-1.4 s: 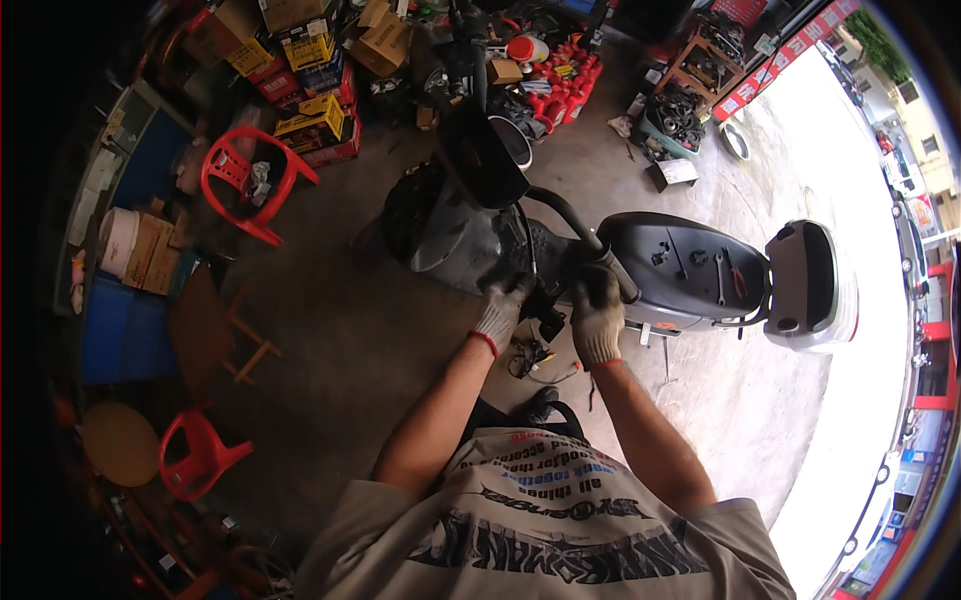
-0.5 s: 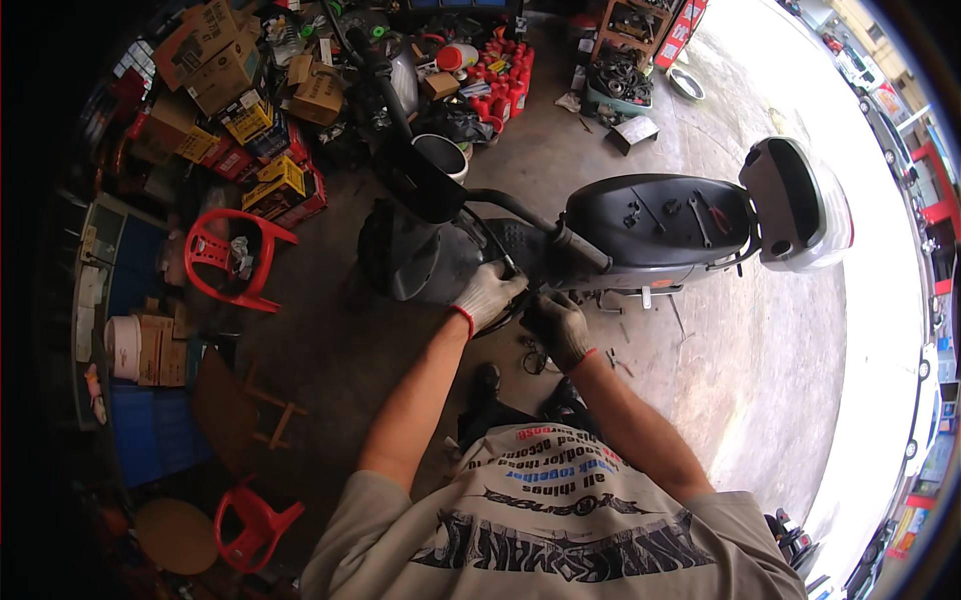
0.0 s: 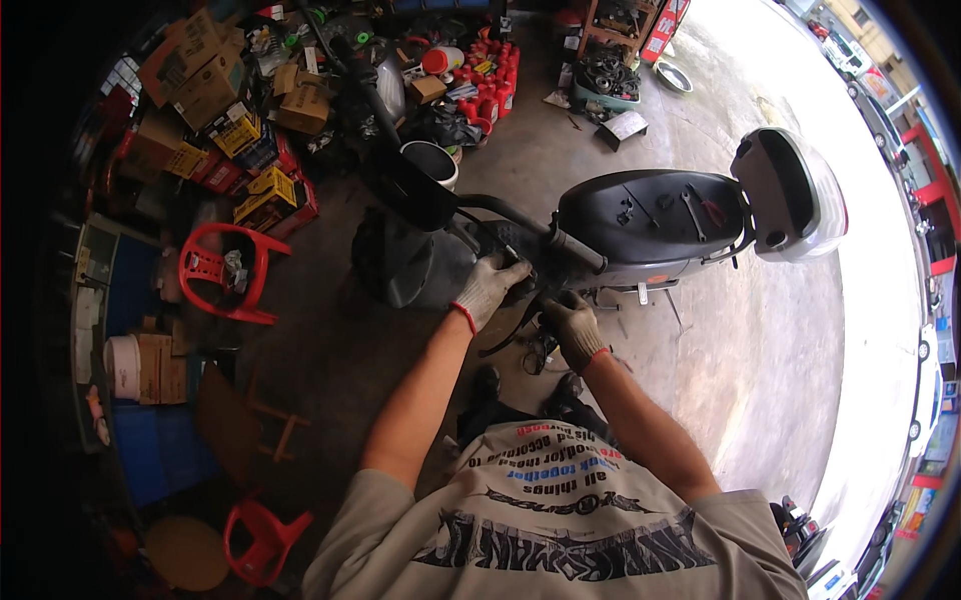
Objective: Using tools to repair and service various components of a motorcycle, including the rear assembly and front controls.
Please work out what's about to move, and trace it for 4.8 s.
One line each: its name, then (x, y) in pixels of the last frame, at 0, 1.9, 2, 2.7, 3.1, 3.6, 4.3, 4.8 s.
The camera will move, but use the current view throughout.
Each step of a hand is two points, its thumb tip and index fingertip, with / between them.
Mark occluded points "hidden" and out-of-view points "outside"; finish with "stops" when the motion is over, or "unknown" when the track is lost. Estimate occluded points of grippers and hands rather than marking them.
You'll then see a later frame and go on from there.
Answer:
black brake lever with thin wire: (522, 321) (448, 369) (452, 366) (462, 342) stops
small black and red switch with orange-plug cable: hidden (551, 360) (551, 360) (551, 360) (545, 364) (548, 371) (541, 385) (543, 394)
left hand: (527, 265)/(530, 267) (438, 379)/(431, 377) (438, 374)/(432, 372) (452, 360)/(451, 350) (450, 367)/(444, 353) (503, 360)/(501, 352) (517, 374)/(518, 369) (510, 358)/(504, 357)
right hand: (545, 302)/(543, 299) (492, 461)/(487, 458) (483, 457)/(478, 455) (548, 396)/(548, 398) (578, 358)/(592, 359) (579, 345)/(575, 346) (553, 378)/(549, 382) (570, 381)/(566, 383)

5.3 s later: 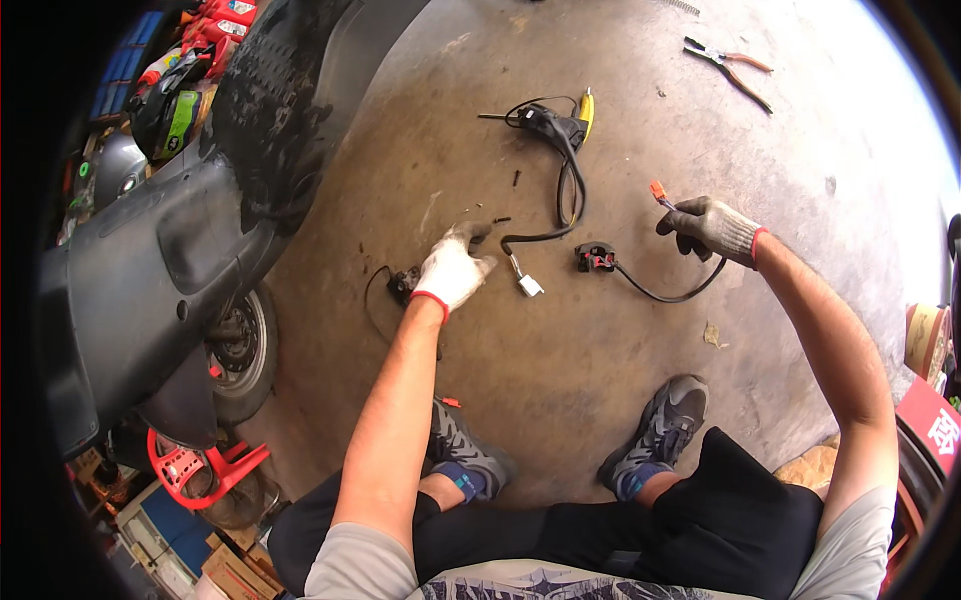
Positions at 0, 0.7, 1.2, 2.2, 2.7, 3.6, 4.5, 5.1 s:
small black and red switch with orange-plug cable: (658, 297) (652, 318) (640, 318) (600, 330) (592, 331) (607, 332) (610, 329) (603, 334)
left hand: (494, 262)/(488, 236) (537, 263)/(537, 279) (536, 236)/(541, 236) (616, 267)/(603, 256) (603, 256)/(595, 242) (580, 236)/(573, 224) (572, 236)/(570, 225) (569, 229)/(571, 218)
right hand: (671, 219)/(671, 236) (648, 249)/(648, 261) (646, 231)/(639, 235) (637, 244)/(622, 237) (635, 247)/(625, 233) (627, 244)/(618, 240) (622, 242)/(613, 238) (624, 236)/(616, 235)

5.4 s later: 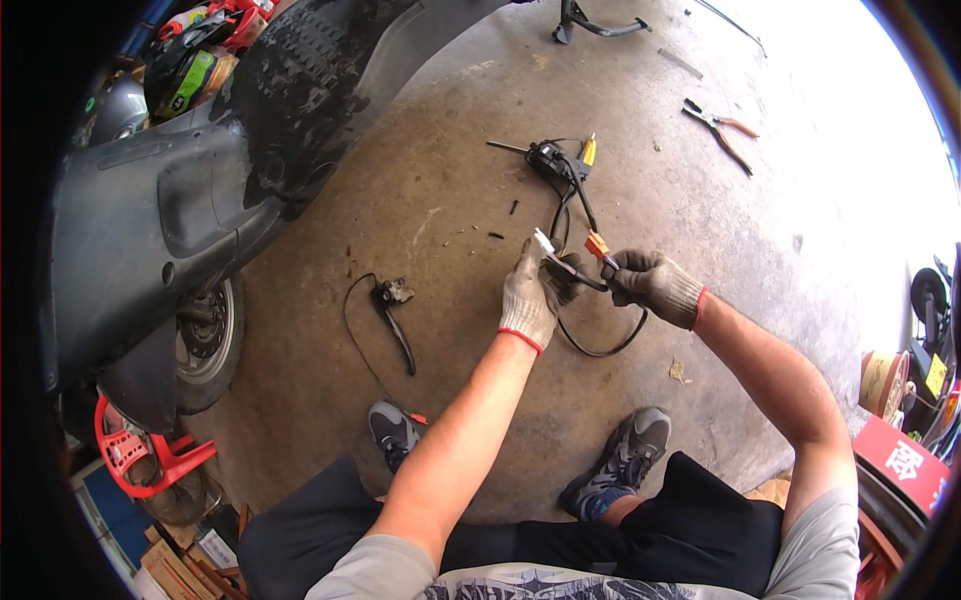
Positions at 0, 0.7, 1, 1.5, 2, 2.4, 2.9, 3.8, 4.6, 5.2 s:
left hand: (532, 240)/(554, 246) (523, 229)/(544, 239) (521, 228)/(538, 236) (521, 226)/(531, 228) (534, 229)/(541, 228) (537, 231)/(543, 236) (535, 227)/(544, 246) (534, 234)/(543, 248) (556, 243)/(567, 240) (562, 243)/(569, 267)
right hand: (613, 273)/(605, 274) (619, 263)/(610, 269) (620, 263)/(610, 270) (619, 262)/(612, 269) (620, 259)/(613, 267) (620, 258)/(613, 267) (623, 255)/(615, 265) (615, 258)/(606, 264) (619, 252)/(608, 265) (612, 260)/(602, 276)

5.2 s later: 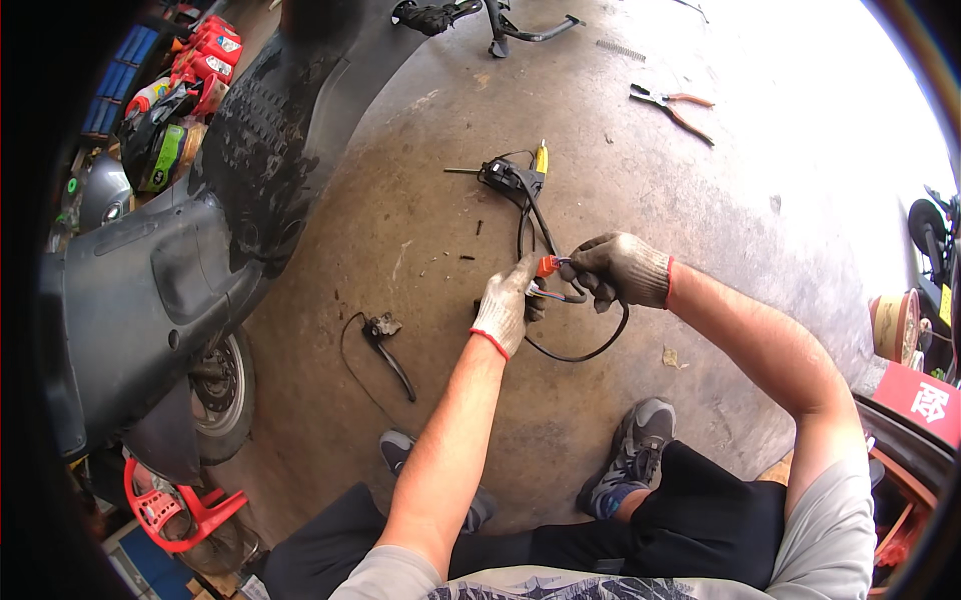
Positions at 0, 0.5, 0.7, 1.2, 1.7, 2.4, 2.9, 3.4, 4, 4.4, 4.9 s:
small black and red switch with orange-plug cable: (578, 357) (579, 356) (578, 354) (577, 352) (576, 346) (574, 338) (573, 339) (572, 336) (572, 327) (568, 324) (579, 320)
left hand: (527, 253)/(540, 275) (524, 252)/(537, 273) (522, 252)/(535, 271) (516, 249)/(530, 267) (520, 245)/(533, 263) (519, 249)/(534, 254) (517, 253)/(531, 244) (521, 255)/(528, 237) (520, 260)/(527, 236) stops
right hand: (575, 261)/(569, 279) (579, 260)/(574, 277) (579, 259)/(574, 275) (577, 255)/(572, 271) (573, 257)/(568, 271) (570, 269)/(567, 277) (571, 277)/(567, 282) (571, 284)/(565, 284) (567, 289)/(570, 278) (572, 288)/(570, 277) (583, 244)/(588, 241)

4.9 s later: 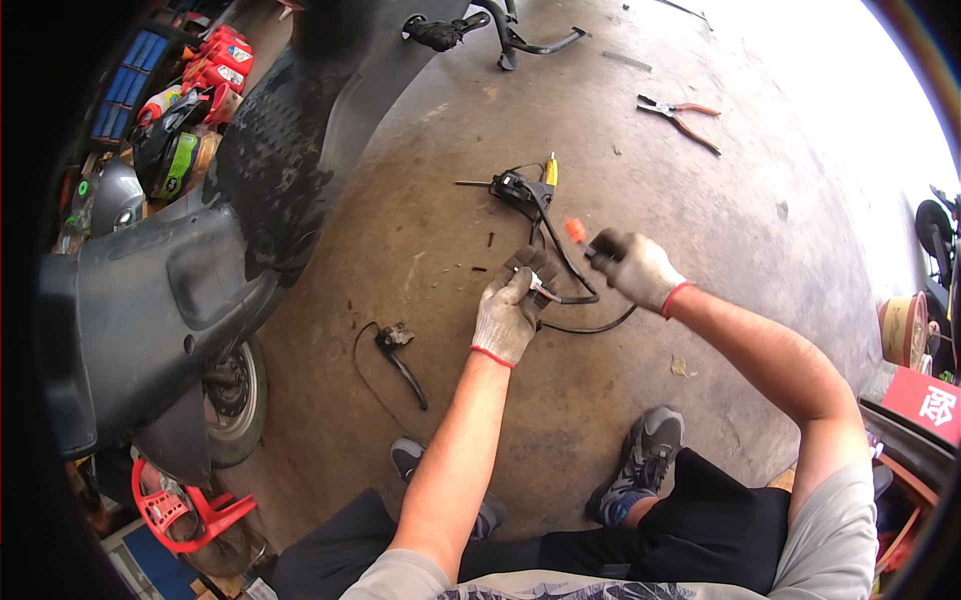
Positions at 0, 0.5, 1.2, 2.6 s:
black switch housing with white-plug cable: (520, 192) (519, 194) (554, 166) hidden
left hand: (525, 269)/(531, 251) (511, 272)/(515, 263) (480, 279)/(488, 274) unknown
right hand: (592, 256)/(597, 252) (589, 214)/(588, 192) (550, 171)/(559, 146) unknown

